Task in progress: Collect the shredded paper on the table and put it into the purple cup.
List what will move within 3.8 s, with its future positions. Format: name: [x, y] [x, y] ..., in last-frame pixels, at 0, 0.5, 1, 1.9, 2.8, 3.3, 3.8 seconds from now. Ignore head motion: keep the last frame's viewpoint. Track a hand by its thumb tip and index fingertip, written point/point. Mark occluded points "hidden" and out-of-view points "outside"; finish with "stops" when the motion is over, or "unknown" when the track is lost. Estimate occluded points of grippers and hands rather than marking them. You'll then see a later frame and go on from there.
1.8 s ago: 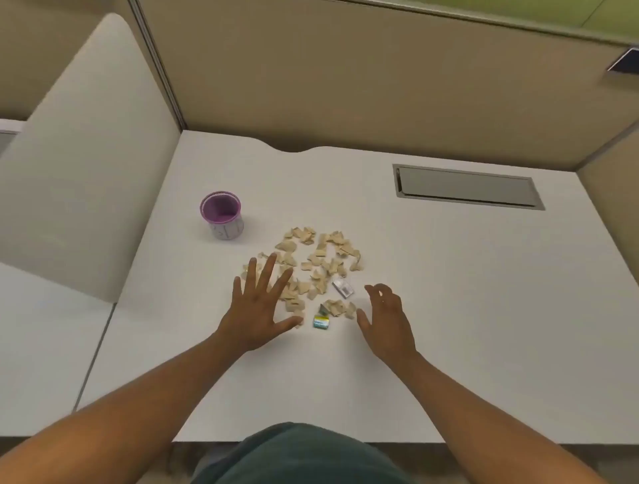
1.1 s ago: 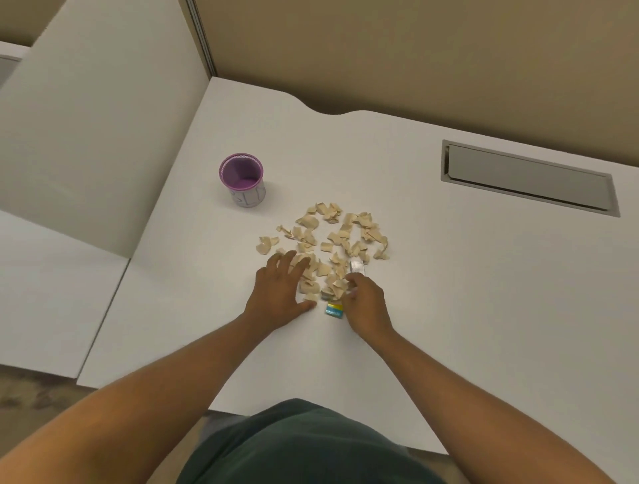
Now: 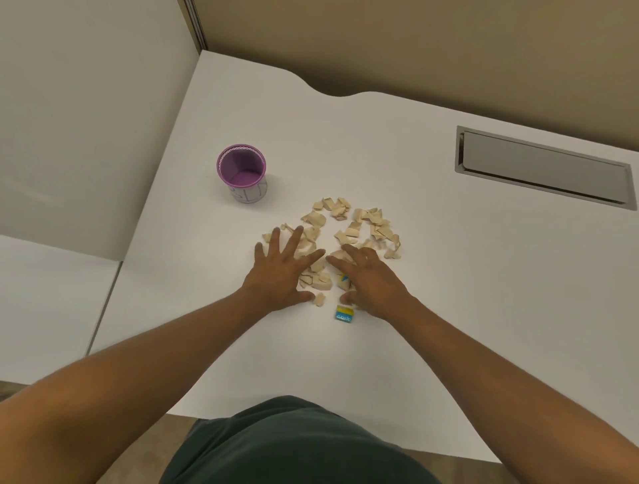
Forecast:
small yellow and blue wrapper piece: [344, 278] [344, 274] [343, 270] [344, 269] [215, 126] [229, 159] [227, 172]
handful of beige paper scraps: [313, 271] [313, 263] [269, 165] [244, 175] stops
handful of beige paper scraps: [342, 269] [336, 263] [341, 260] [340, 259] [236, 118] [243, 151] [244, 171]
left hand: [315, 296]/[318, 250] [297, 270]/[299, 274] [264, 177]/[269, 171] [254, 150]/[240, 137] [277, 276]/[247, 225] stops
right hand: [345, 298]/[333, 256] [361, 291]/[345, 282] [351, 281]/[342, 264] [352, 280]/[343, 262] [240, 141]/[235, 119] [247, 172]/[244, 156] [251, 155]/[257, 133]

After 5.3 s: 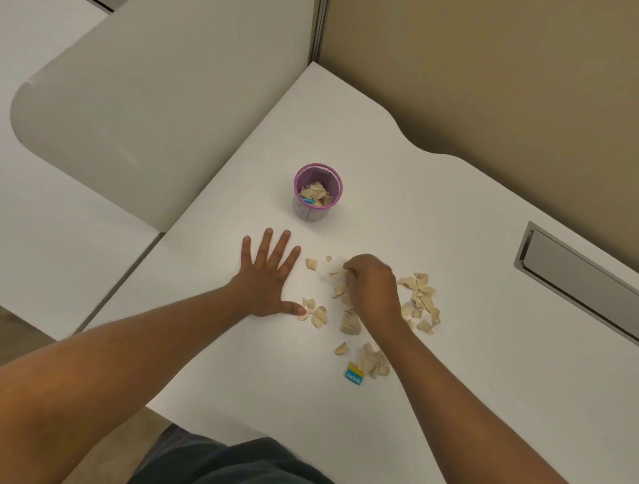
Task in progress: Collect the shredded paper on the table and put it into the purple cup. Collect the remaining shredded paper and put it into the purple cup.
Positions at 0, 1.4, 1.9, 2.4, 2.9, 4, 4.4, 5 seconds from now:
handful of beige paper scraps: hidden [347, 302] [355, 318] [349, 301] [334, 195] [316, 193] hidden hidden
handful of beige paper scraps: [420, 301] [415, 294] [390, 310] [373, 318] [374, 312] [363, 235] [312, 184] [319, 188]
left hand: [306, 304]/[295, 243] [349, 320]/[339, 255] [349, 339]/[368, 296] [335, 302]/[338, 301] [328, 199]/[326, 196] [317, 256]/[308, 249] [302, 298]/[305, 262] [322, 315]/[325, 262]
right hand: [357, 273]/[348, 268] [412, 299]/[418, 289] [363, 342]/[390, 285] [376, 333]/[369, 330] [383, 349]/[373, 343] [360, 247]/[360, 242] [323, 194]/[320, 191] [415, 248]/[417, 239]

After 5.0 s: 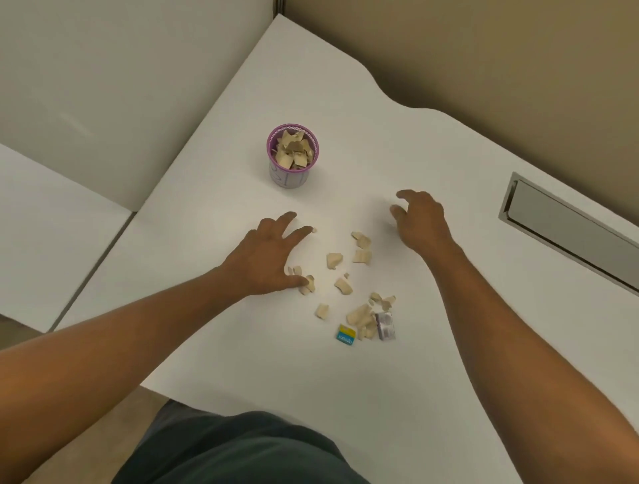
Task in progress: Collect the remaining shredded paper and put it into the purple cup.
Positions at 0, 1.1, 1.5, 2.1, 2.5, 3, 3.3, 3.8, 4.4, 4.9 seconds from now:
handful of beige paper scraps: hidden [338, 284] [334, 287] [330, 275] [311, 152] [304, 155] [293, 153] [293, 153] hidden hidden
handful of beige paper scraps: hidden [351, 285] [341, 286] [347, 279] [341, 281] [340, 284] [341, 283] [344, 239] [282, 151] [291, 150]
left hand: [308, 280]/[307, 228] [331, 308]/[338, 258] [333, 307]/[340, 259] [325, 282]/[330, 275] [308, 155]/[309, 146] [294, 155]/[289, 148] [300, 161]/[296, 145] [291, 212]/[286, 211] [272, 299]/[264, 227] [275, 300]/[265, 227]
right hand: [397, 205]/[399, 196] [350, 306]/[359, 272] [338, 307]/[345, 266] [360, 291]/[352, 284] [352, 292]/[347, 283] [353, 297]/[346, 288] [353, 297]/[346, 288] [353, 255]/[348, 245] [299, 162]/[296, 154] [300, 157]/[289, 139]

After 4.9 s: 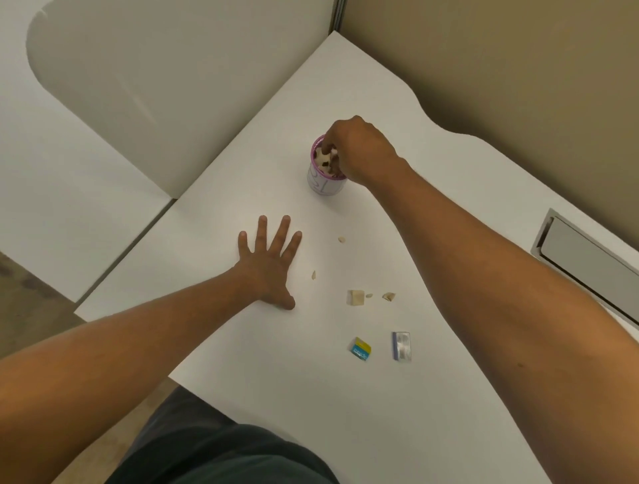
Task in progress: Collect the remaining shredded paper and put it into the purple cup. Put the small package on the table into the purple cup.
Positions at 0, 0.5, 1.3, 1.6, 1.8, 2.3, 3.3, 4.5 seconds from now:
left hand: [295, 304]/[295, 231] [304, 277]/[305, 241] [334, 251]/[346, 238] [310, 252]/[314, 258] [312, 251]/[316, 257] [330, 174]/[335, 169] [307, 258]/[312, 247] [358, 367]/[372, 341]
right hand: [341, 166]/[332, 148] [427, 285]/[418, 272] [335, 304]/[349, 279] [349, 314]/[341, 304] [354, 331]/[342, 322] [348, 303]/[336, 296] [340, 157]/[329, 152] [391, 350]/[400, 326]

